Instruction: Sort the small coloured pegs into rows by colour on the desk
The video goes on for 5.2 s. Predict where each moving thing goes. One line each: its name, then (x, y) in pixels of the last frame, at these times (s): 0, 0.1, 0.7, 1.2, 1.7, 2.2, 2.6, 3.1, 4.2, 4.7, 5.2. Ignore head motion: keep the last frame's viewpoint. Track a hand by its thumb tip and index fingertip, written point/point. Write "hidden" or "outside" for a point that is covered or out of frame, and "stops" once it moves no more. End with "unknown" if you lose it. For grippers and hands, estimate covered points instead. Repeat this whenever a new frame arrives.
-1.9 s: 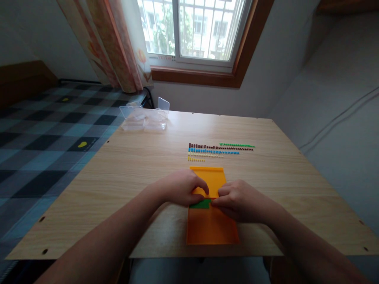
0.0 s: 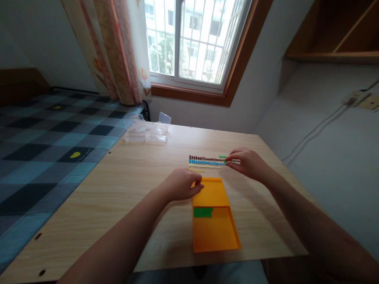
small green peg: (226, 163) (226, 186) (219, 219) (216, 218) (214, 213) (214, 214) (215, 216) (214, 214) (214, 213) hidden hidden
left hand: (200, 187)/(195, 188) (202, 192)/(194, 193) (204, 199)/(193, 199) (203, 204)/(194, 201) (205, 204)/(194, 201) (202, 202)/(194, 202) (204, 203)/(194, 202) (204, 203)/(194, 202) (203, 203)/(194, 202) (205, 192)/(194, 195) (193, 165)/(183, 175)
right hand: (226, 164)/(224, 164) (229, 186)/(226, 188) (223, 220)/(219, 220) (221, 221)/(217, 224) (222, 218)/(216, 217) (220, 218)/(215, 219) (222, 220)/(217, 220) (220, 219)/(215, 218) (218, 213)/(216, 216) (243, 177)/(240, 177) (252, 155)/(250, 153)

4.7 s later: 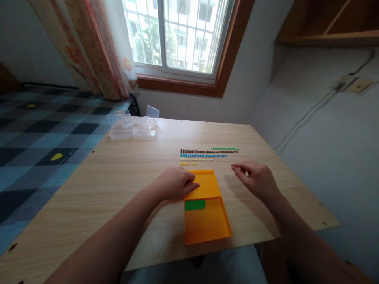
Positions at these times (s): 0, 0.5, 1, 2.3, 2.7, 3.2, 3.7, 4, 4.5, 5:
small green peg: hidden hidden hidden (242, 143) (245, 139) (211, 211) (208, 209) (208, 210) (209, 209) (208, 207)
left hand: (197, 185)/(186, 189) (184, 159)/(174, 170) (180, 157)/(171, 167) (182, 158)/(172, 168) (192, 176)/(182, 181) (197, 193)/(187, 193) (198, 196)/(187, 195) (197, 197)/(188, 196) (197, 196)/(188, 195) (202, 212)/(199, 204)
right hand: (235, 167)/(232, 168) (245, 145)/(243, 143) (236, 143)/(233, 144) (243, 144)/(242, 143) (245, 138)/(245, 138) (213, 210)/(214, 215) (212, 211)/(212, 213) (213, 212)/(211, 216) (215, 212)/(212, 214) (214, 211)/(210, 212)

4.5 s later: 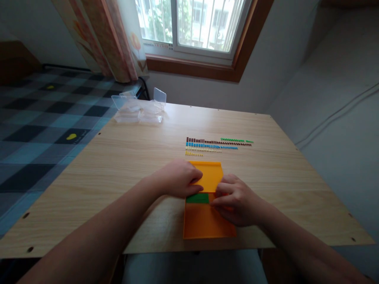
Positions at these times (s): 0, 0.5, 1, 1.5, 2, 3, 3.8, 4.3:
small green peg: hidden hidden hidden hidden hidden (220, 139) (218, 136) (214, 200)
left hand: (199, 189)/(189, 187) (202, 206)/(200, 197) (205, 204)/(200, 197) (205, 202)/(200, 197) (206, 194)/(196, 192) (176, 150)/(182, 157) (178, 158)/(181, 164) (190, 179)/(189, 183)
right hand: (216, 208)/(213, 210) (216, 207)/(211, 208) (216, 210)/(214, 211) (215, 209)/(215, 210) (223, 194)/(218, 196) (226, 135)/(225, 135) (220, 136)/(218, 136) (222, 202)/(219, 208)

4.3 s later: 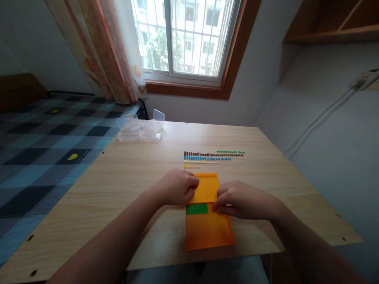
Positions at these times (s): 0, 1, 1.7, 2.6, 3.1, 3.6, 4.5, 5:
left hand: (190, 190)/(190, 194) (196, 205)/(205, 201) stops
right hand: (221, 210)/(218, 217) (219, 211)/(221, 217) (219, 210)/(220, 216) (218, 208)/(222, 216) (218, 209)/(221, 216) (219, 210)/(221, 216) (216, 211)/(218, 217) (220, 201)/(217, 206)

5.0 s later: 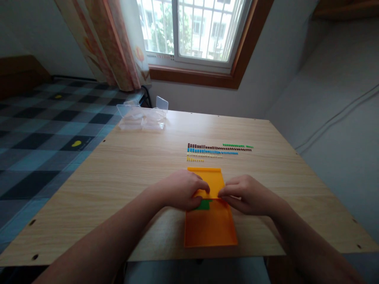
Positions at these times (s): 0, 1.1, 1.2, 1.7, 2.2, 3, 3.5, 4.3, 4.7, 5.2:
small green peg: hidden (222, 143) (222, 143) (223, 138) (215, 213) (213, 209) (213, 208) (211, 202) hidden hidden
left hand: (197, 200)/(206, 197) (191, 167)/(195, 168) (190, 167)/(195, 168) (194, 176)/(197, 178) (200, 195)/(191, 192) (203, 197)/(191, 193) (201, 198)/(191, 195) (202, 199)/(191, 195) (201, 178)/(189, 181) (198, 175)/(189, 180)
right hand: (224, 198)/(220, 202) (224, 143)/(223, 144) (223, 144)/(223, 145) (224, 139)/(223, 139) (220, 216)/(216, 219) (220, 210)/(218, 216) (220, 211)/(221, 217) (221, 196)/(217, 199) (241, 158)/(235, 156) (230, 141)/(228, 141)

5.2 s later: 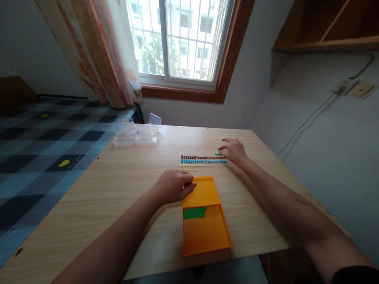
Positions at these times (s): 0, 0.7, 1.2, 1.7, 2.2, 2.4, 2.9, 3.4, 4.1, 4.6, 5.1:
small green peg: (216, 155) (211, 152) (218, 153) (211, 221) (211, 214) (209, 215) (210, 212) stops
left hand: (194, 184)/(185, 190) (194, 188)/(185, 192) (178, 162)/(177, 165) (162, 160)/(158, 153) (186, 228)/(180, 202) (197, 254)/(188, 210) (197, 244)/(189, 204) (196, 238)/(190, 204) stops
right hand: (220, 151)/(219, 151) (213, 153)/(212, 154) (218, 153)/(217, 154) (216, 222)/(211, 227) (214, 215)/(211, 219) (214, 217)/(211, 222) (215, 213)/(211, 217) (215, 215)/(212, 219) (215, 216)/(210, 217) stops

